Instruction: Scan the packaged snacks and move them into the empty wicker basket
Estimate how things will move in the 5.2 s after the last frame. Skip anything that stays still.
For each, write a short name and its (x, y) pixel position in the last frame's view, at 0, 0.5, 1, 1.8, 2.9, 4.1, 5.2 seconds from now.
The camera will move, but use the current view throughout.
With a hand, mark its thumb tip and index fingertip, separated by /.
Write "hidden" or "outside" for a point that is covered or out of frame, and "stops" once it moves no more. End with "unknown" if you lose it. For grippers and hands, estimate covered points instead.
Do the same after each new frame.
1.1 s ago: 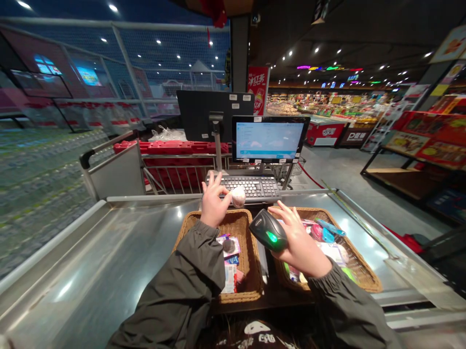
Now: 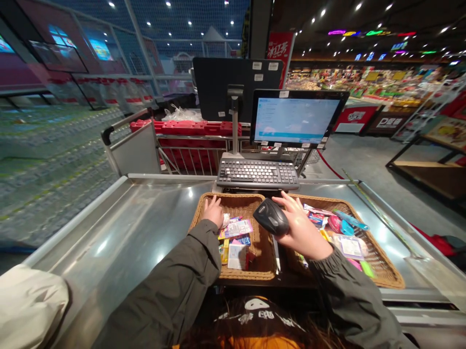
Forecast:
black handheld barcode scanner: (272, 217) (293, 213) (400, 221) (420, 218) (393, 218) (309, 203) (303, 206)
light blue candy tube: (351, 220) (351, 220) (351, 220) hidden (332, 189) (258, 176) (249, 191)
left hand: (221, 214)/(223, 218) (238, 211)/(241, 204) (306, 214)/(305, 209) (371, 223)/(375, 221) (312, 190)/(311, 189) (243, 180)/(245, 176) (232, 195)/(233, 192)
right hand: (278, 231)/(269, 213) (297, 228)/(289, 208) (389, 234)/(395, 212) (412, 228)/(419, 208) (387, 229)/(389, 208) (314, 219)/(304, 200) (306, 220)/(299, 201)

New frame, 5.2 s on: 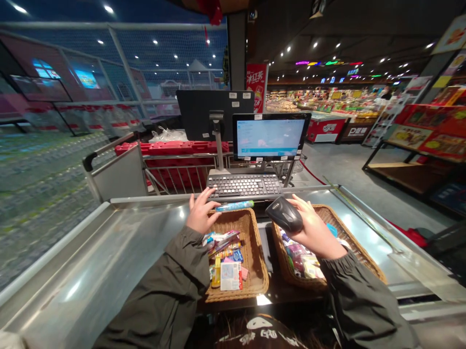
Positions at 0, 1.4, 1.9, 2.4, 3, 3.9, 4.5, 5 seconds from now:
black handheld barcode scanner: (284, 215) (305, 216) (365, 213) (380, 216) (372, 213) (344, 214) (298, 218) (279, 223)
light blue candy tube: (234, 206) (236, 253) stops
red and blue candy stick pack: hidden hidden (301, 218) (301, 218) (304, 217) (278, 187) (255, 189) (242, 191)
left hand: (218, 211)/(220, 208) (231, 257)/(232, 243) (293, 234)/(287, 223) (309, 234)/(308, 222) (307, 218)/(309, 219) (276, 187)/(278, 183) (245, 192)/(248, 188) (231, 195)/(232, 191)
right hand: (288, 228)/(280, 211) (306, 230)/(301, 214) (358, 226)/(361, 206) (373, 229)/(375, 210) (369, 225)/(369, 206) (343, 227)/(339, 204) (302, 232)/(293, 209) (284, 238)/(273, 215)

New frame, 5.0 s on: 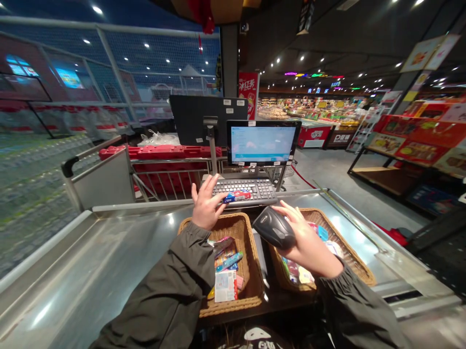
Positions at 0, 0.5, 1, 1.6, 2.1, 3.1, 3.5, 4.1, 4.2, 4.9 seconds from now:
black handheld barcode scanner: (275, 229) (276, 229) (274, 230) (264, 233) (261, 234) (342, 226) (353, 225) (346, 220) (347, 220) (330, 225)
red and blue candy stick pack: (237, 197) (238, 198) (232, 207) (221, 226) (220, 242) (214, 241) stops
white and red-orange snack packet: (278, 227) (278, 227) (278, 227) (278, 227) (278, 227) (278, 227) (278, 227) (283, 224) (285, 220) (275, 202)
left hand: (226, 202)/(227, 197) (227, 203)/(229, 199) (222, 211)/(223, 208) (212, 231)/(213, 228) (214, 239)/(217, 243) (283, 242)/(279, 228) (291, 237)/(285, 227) (287, 219)/(287, 223) (292, 217)/(292, 221) (275, 208)/(275, 212)
right hand: (280, 244)/(269, 221) (282, 245)/(270, 223) (283, 247)/(270, 225) (271, 248)/(259, 226) (268, 250)/(256, 228) (342, 240)/(337, 215) (354, 239)/(348, 215) (345, 232)/(343, 210) (345, 231)/(343, 210) (332, 239)/(325, 216)

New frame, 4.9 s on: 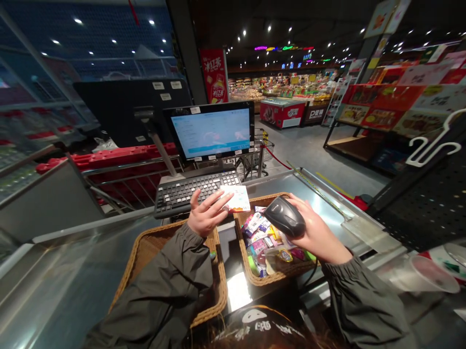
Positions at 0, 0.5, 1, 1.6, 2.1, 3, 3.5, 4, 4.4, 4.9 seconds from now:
black handheld barcode scanner: (284, 217) (257, 230) (238, 237) (228, 242) (222, 244) (240, 238) (290, 218) (298, 212) (297, 207) (293, 211)
white and red-orange snack packet: (236, 198) (217, 197) (199, 204) (188, 214) (196, 239) (213, 279) hidden hidden hidden hidden
left hand: (225, 210)/(225, 215) (204, 212)/(202, 218) (181, 223)/(182, 227) (168, 233)/(171, 237) (183, 249)/(184, 252) (204, 288)/(210, 288) (237, 247)/(235, 235) (259, 229)/(254, 225) (250, 219)/(252, 219) (245, 222)/(246, 224)
right hand: (286, 232)/(279, 208) (262, 246)/(250, 223) (246, 254)/(231, 234) (237, 257)/(221, 235) (231, 261)/(214, 239) (246, 254)/(234, 230) (289, 234)/(288, 207) (297, 225)/(295, 203) (296, 221)/(295, 199) (293, 225)/(290, 202)

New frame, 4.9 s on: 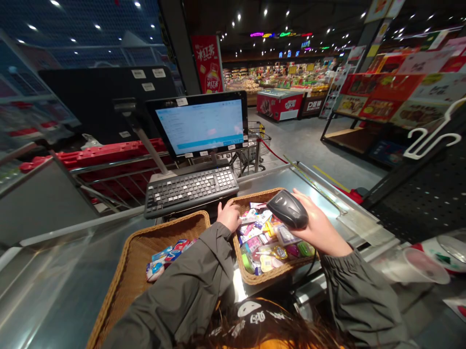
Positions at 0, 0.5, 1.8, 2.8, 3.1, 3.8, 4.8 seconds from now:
black handheld barcode scanner: (288, 209) (286, 212) (232, 238) (225, 238) (226, 238) (219, 242) (220, 241)
white candy stick pack with blue end: (253, 208) (246, 208) (204, 198) (202, 209) (202, 210) (171, 236) (167, 249)
left hand: (240, 219)/(241, 221) (228, 208)/(233, 209) (180, 204)/(187, 208) (176, 207)/(183, 209) (175, 208)/(182, 209) (144, 237)/(152, 238) (158, 263)/(163, 257)
right hand: (287, 223)/(284, 200) (287, 228)/(281, 204) (239, 253)/(224, 231) (232, 255)/(218, 233) (234, 256)/(218, 231) (227, 259)/(214, 240) (225, 257)/(214, 236)

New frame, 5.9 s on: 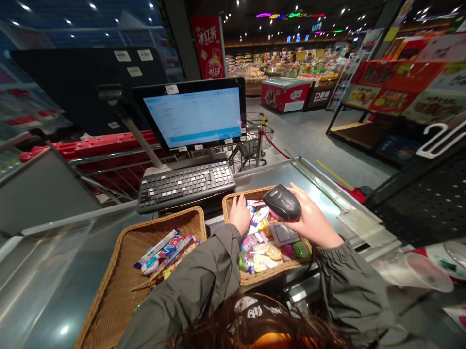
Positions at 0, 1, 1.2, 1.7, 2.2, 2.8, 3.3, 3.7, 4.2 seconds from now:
black handheld barcode scanner: (282, 203) (289, 209) (283, 213) (226, 231) (210, 239) (207, 239) (204, 243) (201, 250) (189, 269)
white candy stick pack with blue end: (253, 207) (254, 207) (248, 203) (193, 204) (178, 212) (166, 217) (162, 236) (159, 266) (159, 298)
left hand: (248, 213)/(249, 212) (246, 211)/(246, 209) (234, 209)/(236, 207) (175, 217)/(177, 215) (161, 225)/(162, 222) (150, 232)/(152, 229) (146, 249)/(149, 246) (146, 277)/(153, 267) (144, 307)/(151, 297)
right hand: (281, 218)/(278, 194) (288, 225)/(286, 199) (283, 229)/(280, 204) (231, 246)/(220, 224) (217, 256)/(203, 230) (215, 257)/(201, 236) (211, 261)/(201, 243) (208, 267)/(195, 246) (197, 286)/(181, 264)

